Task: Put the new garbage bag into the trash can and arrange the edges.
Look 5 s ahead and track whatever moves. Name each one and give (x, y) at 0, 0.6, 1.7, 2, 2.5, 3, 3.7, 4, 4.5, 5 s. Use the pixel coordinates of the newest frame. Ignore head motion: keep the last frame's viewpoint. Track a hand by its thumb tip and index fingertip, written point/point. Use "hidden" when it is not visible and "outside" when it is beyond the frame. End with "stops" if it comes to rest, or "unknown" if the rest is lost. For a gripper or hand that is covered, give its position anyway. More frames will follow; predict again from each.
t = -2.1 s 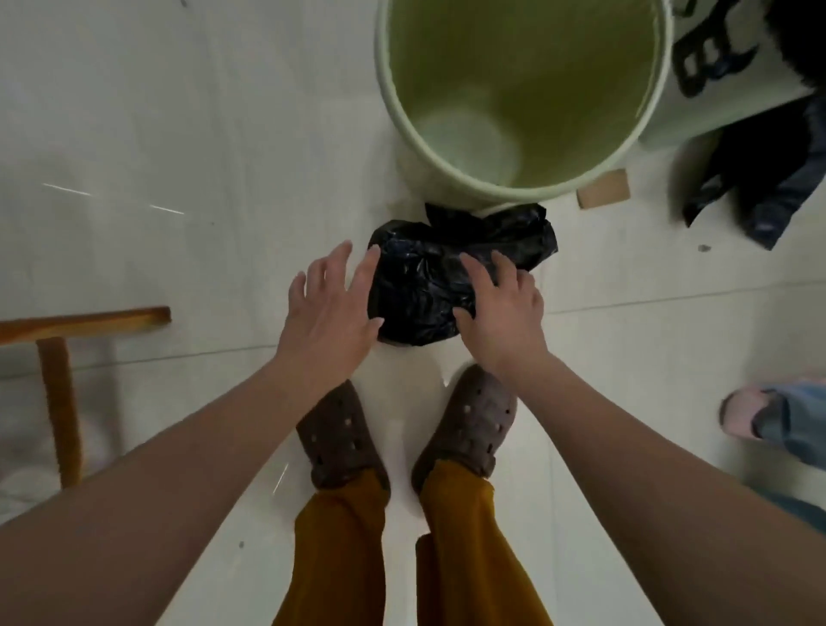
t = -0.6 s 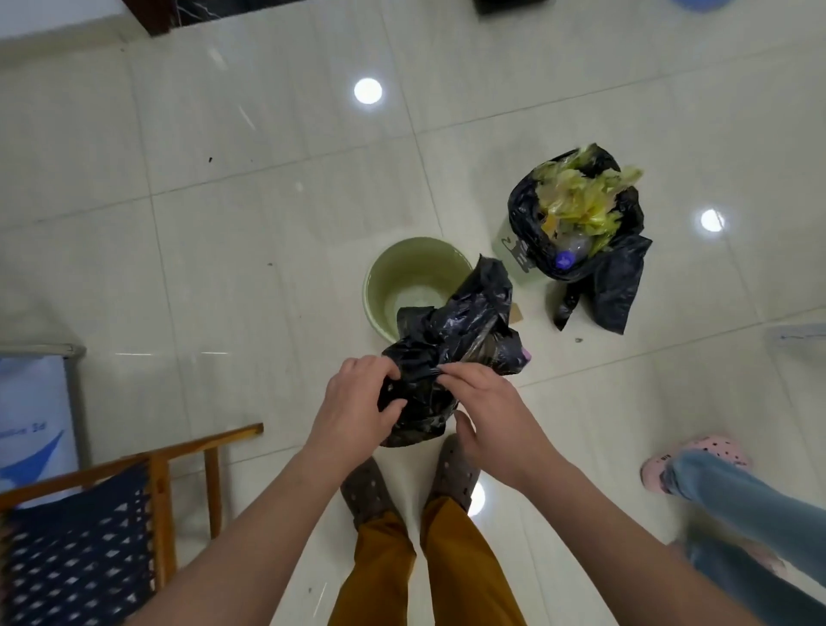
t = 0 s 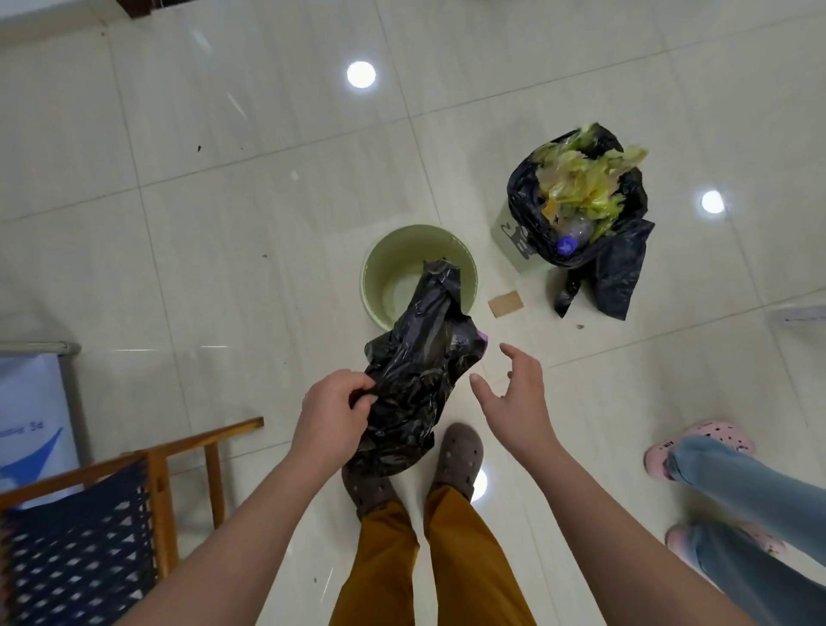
empty black garbage bag: (416, 372) (405, 375) (393, 359) (382, 390) (393, 395) (393, 388) (390, 400) (399, 422) (416, 390) (430, 383)
left hand: (370, 392)/(376, 387) (347, 391)/(357, 389) (367, 365)/(378, 352) (346, 368)/(341, 354) (407, 407)/(382, 376) (374, 412)/(393, 394) (316, 410)/(330, 397) (311, 396)/(326, 399) (330, 401)/(357, 381) (346, 376)/(357, 377)
right hand: (472, 373)/(499, 344) (463, 343)/(465, 332) (469, 373)/(491, 360) (438, 410)/(450, 393) (436, 381)/(419, 379) (440, 366)/(430, 361) (459, 387)/(451, 377) (473, 400)/(458, 378) (477, 431)/(465, 373) (511, 389)/(502, 388)

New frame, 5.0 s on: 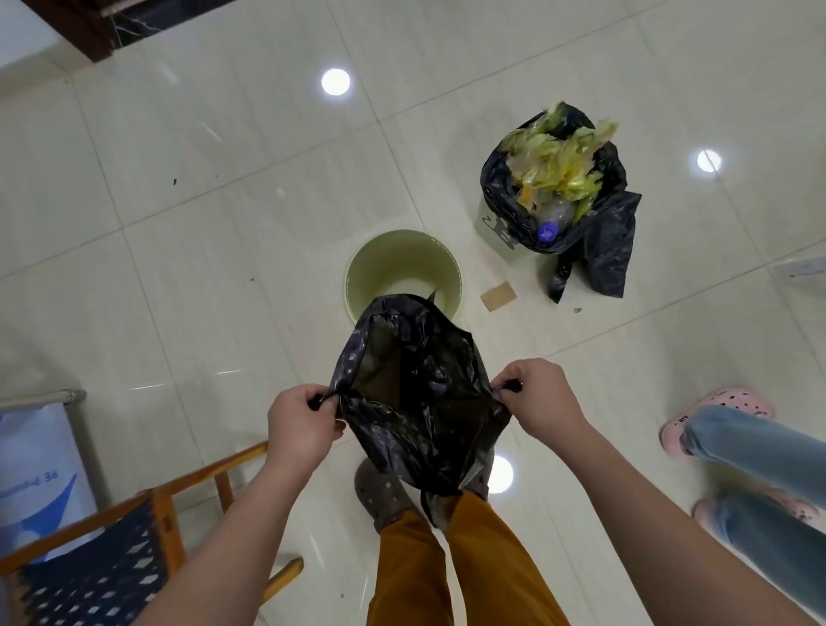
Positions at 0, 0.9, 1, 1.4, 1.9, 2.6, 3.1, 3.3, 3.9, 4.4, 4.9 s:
empty black garbage bag: (417, 394) (395, 282) (390, 279) (394, 252) (390, 231) (402, 276) (404, 235) (406, 240) (410, 280) (406, 275) (404, 290)
left hand: (330, 397)/(341, 397) (338, 267)/(343, 282) (339, 259)/(342, 270) (350, 242)/(358, 237) (342, 224)/(351, 210) (359, 276)/(368, 271) (362, 244)/(378, 231) (367, 253)/(383, 236) (368, 297)/(372, 298) (352, 293)/(348, 282) (338, 314)/(341, 291)
right hand: (500, 390)/(490, 390) (470, 277)/(457, 269) (465, 266)/(452, 259) (452, 239)/(442, 228) (445, 217)/(435, 204) (460, 283)/(445, 272) (464, 248)/(453, 238) (462, 256)/(454, 246) (466, 294)/(464, 290) (472, 285)/(482, 277) (474, 295)/(476, 284)

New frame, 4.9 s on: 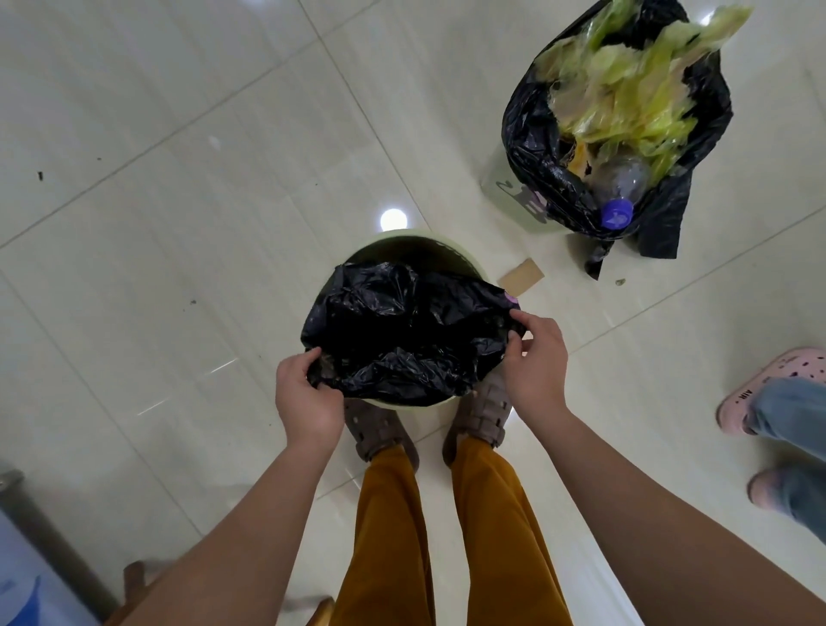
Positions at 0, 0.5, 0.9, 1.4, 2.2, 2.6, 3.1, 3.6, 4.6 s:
empty black garbage bag: (410, 333) (410, 339) (414, 330) (422, 338) (401, 305) (402, 325) (406, 338) (402, 344) (410, 354)
round green trash can: (405, 320) (405, 320) (405, 320) (405, 320) (405, 320) (408, 329) (407, 340) (407, 349) (413, 368)
left hand: (319, 386)/(317, 347) (327, 382)/(311, 358) (389, 295)/(392, 252) (374, 302)/(368, 313) (375, 266)/(354, 226) (373, 294)/(358, 254) (360, 316)/(326, 275) (366, 385)/(321, 350) (400, 439)/(342, 382)
right hand: (515, 329)/(513, 308) (503, 345)/(509, 323) (503, 323)/(511, 304) (513, 291)/(510, 287) (456, 292)/(486, 254) (458, 304)/(475, 268) (461, 319)/(490, 283) (462, 369)/(495, 321) (483, 414)/(502, 363)

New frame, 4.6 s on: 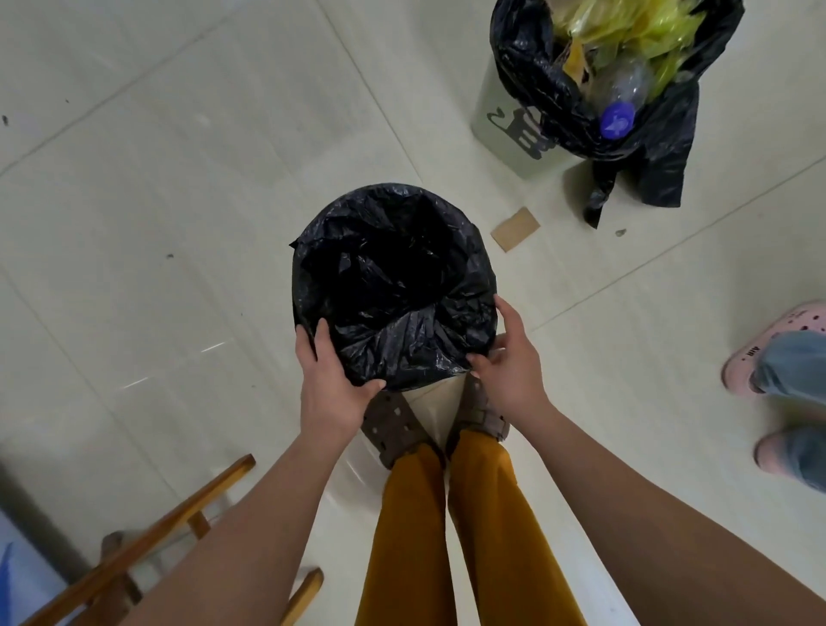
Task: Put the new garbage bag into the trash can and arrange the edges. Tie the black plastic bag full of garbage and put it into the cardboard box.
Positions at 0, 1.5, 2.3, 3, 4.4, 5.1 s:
empty black garbage bag: (394, 287) (385, 281) (390, 264) (359, 289) (366, 269) (366, 269)
round green trash can: (394, 289) (385, 282) (390, 266) (359, 290) (365, 273) (365, 273)
left hand: (383, 378)/(320, 317) (334, 323)/(296, 315) (363, 319)/(299, 278) (286, 314)/(245, 263) (352, 273)/(318, 159) (689, 123)/outside
right hand: (473, 352)/(494, 296) (460, 299)/(490, 257) (450, 306)/(488, 252) (430, 301)/(447, 234) (488, 280)/(528, 179) (816, 139)/outside

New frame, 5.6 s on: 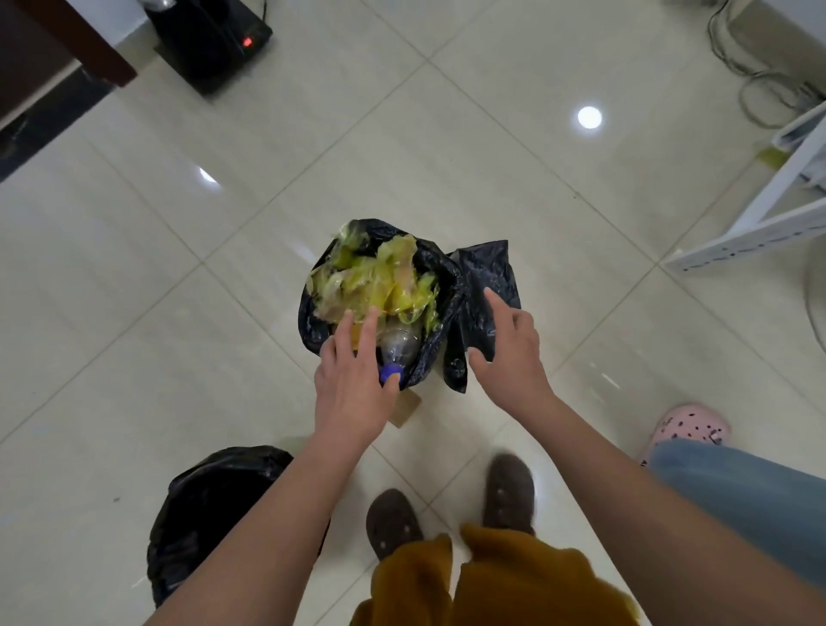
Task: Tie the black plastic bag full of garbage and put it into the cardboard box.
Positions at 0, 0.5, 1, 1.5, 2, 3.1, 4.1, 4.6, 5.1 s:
black bag full of garbage: (379, 302) (379, 302) (379, 302) (383, 317) (387, 319) (394, 327) (378, 320) (381, 321) (390, 324)
left hand: (397, 369)/(368, 303) (407, 329)/(383, 286) (403, 280)/(391, 245) (401, 288)/(392, 258) (407, 288)/(397, 257) (351, 284)/(347, 264) (305, 323)/(308, 325) (298, 315)/(300, 322) (311, 297)/(311, 301)
right hand: (473, 344)/(490, 285) (463, 314)/(474, 266) (435, 246)/(428, 227) (433, 237)/(433, 242) (439, 257)/(441, 252) (442, 243)/(438, 248) (421, 246)/(418, 249) (421, 248)/(427, 251) (432, 246)/(438, 249)

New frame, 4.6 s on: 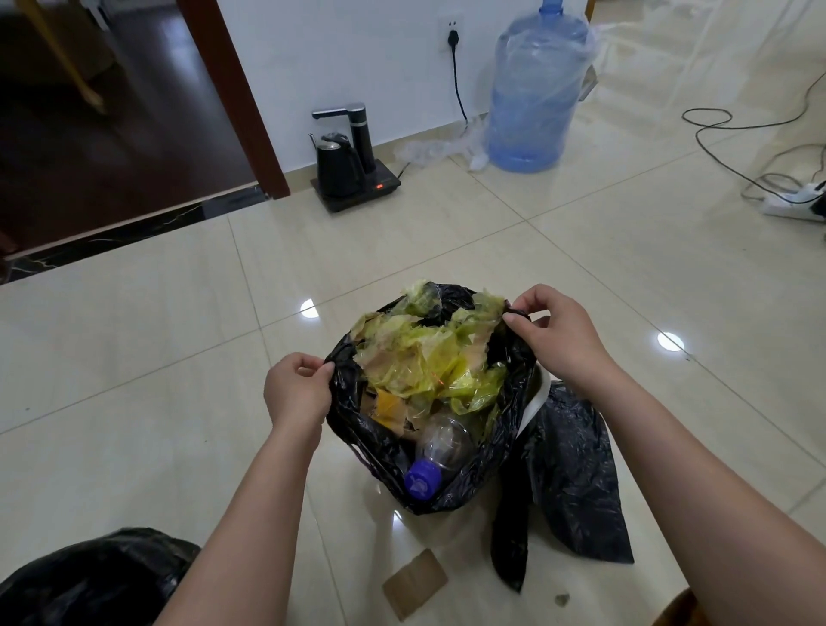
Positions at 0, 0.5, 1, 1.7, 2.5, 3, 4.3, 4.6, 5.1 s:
black bag full of garbage: (430, 395) (442, 394) (444, 369) (440, 369) (429, 361) (414, 364) (425, 369) (421, 367) (427, 370)
left hand: (328, 363)/(327, 370) (353, 332)/(352, 332) (328, 312)/(337, 300) (360, 404)/(368, 385) (315, 405)/(320, 370) (351, 432)/(344, 410) (337, 316)/(314, 303) (292, 314)/(313, 301) (323, 296)/(332, 325)
right hand: (504, 314)/(513, 315) (518, 315)/(527, 316) (540, 307)/(544, 304) (523, 365)/(521, 345) (526, 389)/(522, 358) (501, 363)/(504, 363) (481, 312)/(479, 317) (510, 305)/(502, 304) (499, 336)/(514, 346)

